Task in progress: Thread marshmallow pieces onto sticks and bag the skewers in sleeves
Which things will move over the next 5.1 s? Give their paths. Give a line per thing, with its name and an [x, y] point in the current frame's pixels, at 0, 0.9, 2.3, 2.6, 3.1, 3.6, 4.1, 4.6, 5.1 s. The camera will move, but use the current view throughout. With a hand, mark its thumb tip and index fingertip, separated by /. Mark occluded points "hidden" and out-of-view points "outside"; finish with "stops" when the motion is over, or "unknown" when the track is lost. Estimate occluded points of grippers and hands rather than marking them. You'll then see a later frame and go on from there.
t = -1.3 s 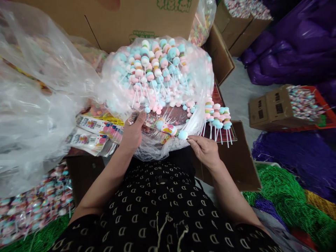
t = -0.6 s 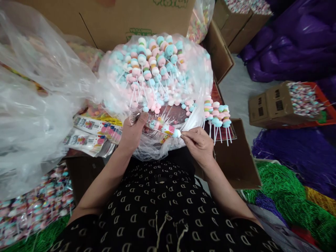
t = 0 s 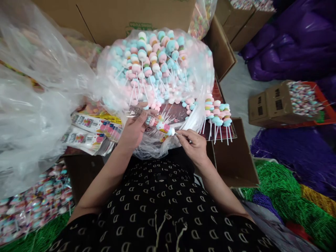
pastel marshmallow skewer: [160, 126] [154, 123] [143, 108] [141, 107] [181, 126] [163, 116] [46, 106] [59, 110] [62, 108]
clear printed sleeve: [148, 120] [150, 119] [143, 108] [142, 108] [181, 126] [163, 116] [46, 108] [59, 111] [62, 109]
left hand: [147, 109]/[149, 108] [158, 117]/[158, 117] [160, 118]/[159, 123] [158, 120]/[160, 130] [178, 138]/[175, 138] [155, 129]/[155, 133] [61, 119]/[75, 131] [69, 119]/[81, 130] [71, 119]/[85, 130]
right hand: [178, 135]/[173, 135] [166, 139]/[163, 141] [160, 139]/[155, 139] [164, 136]/[162, 140] [172, 129]/[174, 124] [149, 122]/[155, 122] [112, 122]/[111, 124] [114, 115]/[117, 117] [110, 112]/[113, 115]

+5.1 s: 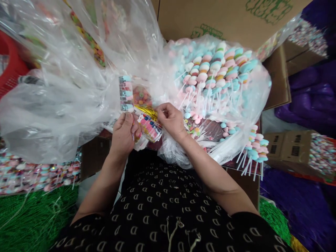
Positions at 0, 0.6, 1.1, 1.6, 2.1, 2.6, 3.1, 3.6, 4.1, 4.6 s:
pastel marshmallow skewer: [127, 94] [165, 103] [190, 104] [198, 110] [202, 112] [216, 127] [208, 116] [205, 115] [204, 112] [207, 116]
clear printed sleeve: [126, 95] [165, 103] [190, 105] [198, 110] [202, 112] [215, 127] [207, 117] [204, 117] [202, 114] [206, 117]
gold twist tie: [156, 111] [172, 120] [190, 125] [187, 127] [191, 129] [199, 142] [195, 133] [194, 130] [194, 129] [196, 132]
left hand: [131, 108]/[135, 121] [168, 119]/[164, 129] [187, 122]/[181, 128] [189, 125]/[185, 134] [195, 123]/[187, 135] [204, 137]/[194, 153] [197, 125]/[193, 145] [204, 128]/[187, 135] [200, 126]/[189, 135] unknown
right hand: [156, 109]/[156, 112] [179, 115]/[181, 114] [194, 128]/[188, 129] [191, 128]/[188, 134] [193, 128]/[189, 131] [203, 143]/[191, 138] [198, 131]/[193, 134] [197, 130]/[193, 135] [195, 129]/[191, 131] [196, 132]/[197, 137]

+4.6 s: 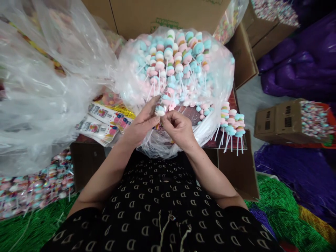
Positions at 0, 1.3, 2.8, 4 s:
pastel marshmallow skewer: [165, 101] [173, 115] hidden hidden
clear printed sleeve: [164, 102] [173, 118] hidden hidden
right hand: [160, 118]/[163, 123] [183, 130]/[180, 132] [196, 131]/[192, 129] [174, 120]/[176, 126]

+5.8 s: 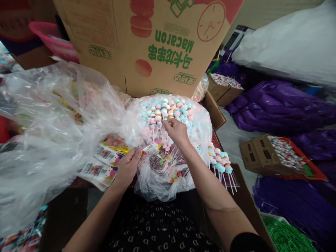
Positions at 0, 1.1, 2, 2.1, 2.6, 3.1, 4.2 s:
clear printed sleeve: [145, 152] [146, 155] [168, 163] [167, 164] [168, 165] [167, 165] [170, 169]
white-topped marshmallow skewer: [164, 110] [180, 151] [170, 148] [164, 151] [176, 142] [187, 145] [181, 153]
left hand: [142, 149]/[141, 158] [143, 151]/[139, 158] [160, 162]/[159, 167] [161, 162]/[160, 166] [160, 159]/[159, 161] [160, 163]/[159, 165] [162, 166]/[161, 168]
right hand: [162, 120]/[165, 126] [195, 160]/[191, 162] [185, 163]/[179, 165] [183, 164]/[177, 166] [186, 163]/[181, 163] [181, 162]/[176, 159] [181, 170]/[177, 169]

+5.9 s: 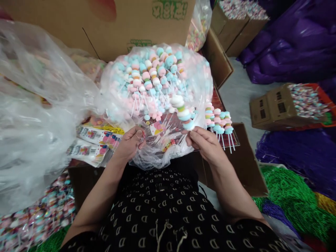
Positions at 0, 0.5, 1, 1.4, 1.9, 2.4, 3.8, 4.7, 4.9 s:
clear printed sleeve: [148, 131] [149, 134] [152, 133] [154, 133] [158, 137] [157, 138] [156, 137] [159, 143] [159, 144]
white-topped marshmallow skewer: [183, 113] [180, 134] [183, 135] [193, 132] [167, 127] [160, 130] [180, 139] [175, 144] [172, 144]
left hand: [145, 132]/[143, 136] [144, 133]/[142, 138] [145, 133]/[144, 138] [148, 135]/[147, 139] [154, 137]/[155, 137] [154, 134]/[154, 136] [149, 135]/[149, 138] [158, 146]/[158, 142] [162, 150]/[165, 142]
right hand: [189, 131]/[181, 136] [195, 142]/[197, 152] [198, 145]/[196, 152] [202, 144]/[196, 149] [170, 144]/[166, 138] [165, 144]/[165, 146] [197, 144]/[192, 144] [188, 146]/[186, 148] [186, 146]/[184, 149]

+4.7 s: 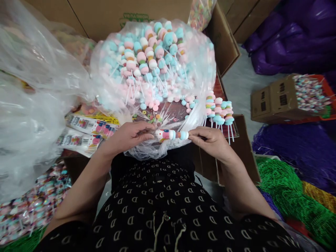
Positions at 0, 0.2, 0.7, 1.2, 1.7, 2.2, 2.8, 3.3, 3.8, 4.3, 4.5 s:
clear printed sleeve: [155, 134] [155, 134] [163, 124] [135, 90] [133, 98] [133, 107] [133, 106] [130, 107] [137, 109] [144, 114] [147, 115]
white-topped marshmallow skewer: [172, 134] [169, 135] [170, 127] [160, 116] [154, 118] [152, 122] [153, 120] [156, 122] [172, 97] [168, 96] [169, 96]
left hand: [154, 136]/[154, 132] [159, 140]/[162, 132] [165, 123]/[172, 124] [139, 104]/[144, 87] [154, 104]/[153, 104] [138, 98]/[141, 97] [151, 108]/[151, 100] [117, 84]/[122, 88] [128, 92]/[132, 92] [144, 100]/[146, 101] [134, 97]/[142, 95]
right hand: [186, 136]/[183, 138] [184, 136]/[182, 140] [180, 132]/[178, 139] [173, 127]/[168, 132] [165, 129]/[162, 135] [162, 134]/[161, 135] [165, 132]/[161, 137] [168, 135]/[163, 141] [163, 121]/[160, 119] [153, 119]/[156, 116] [157, 120]/[161, 121]

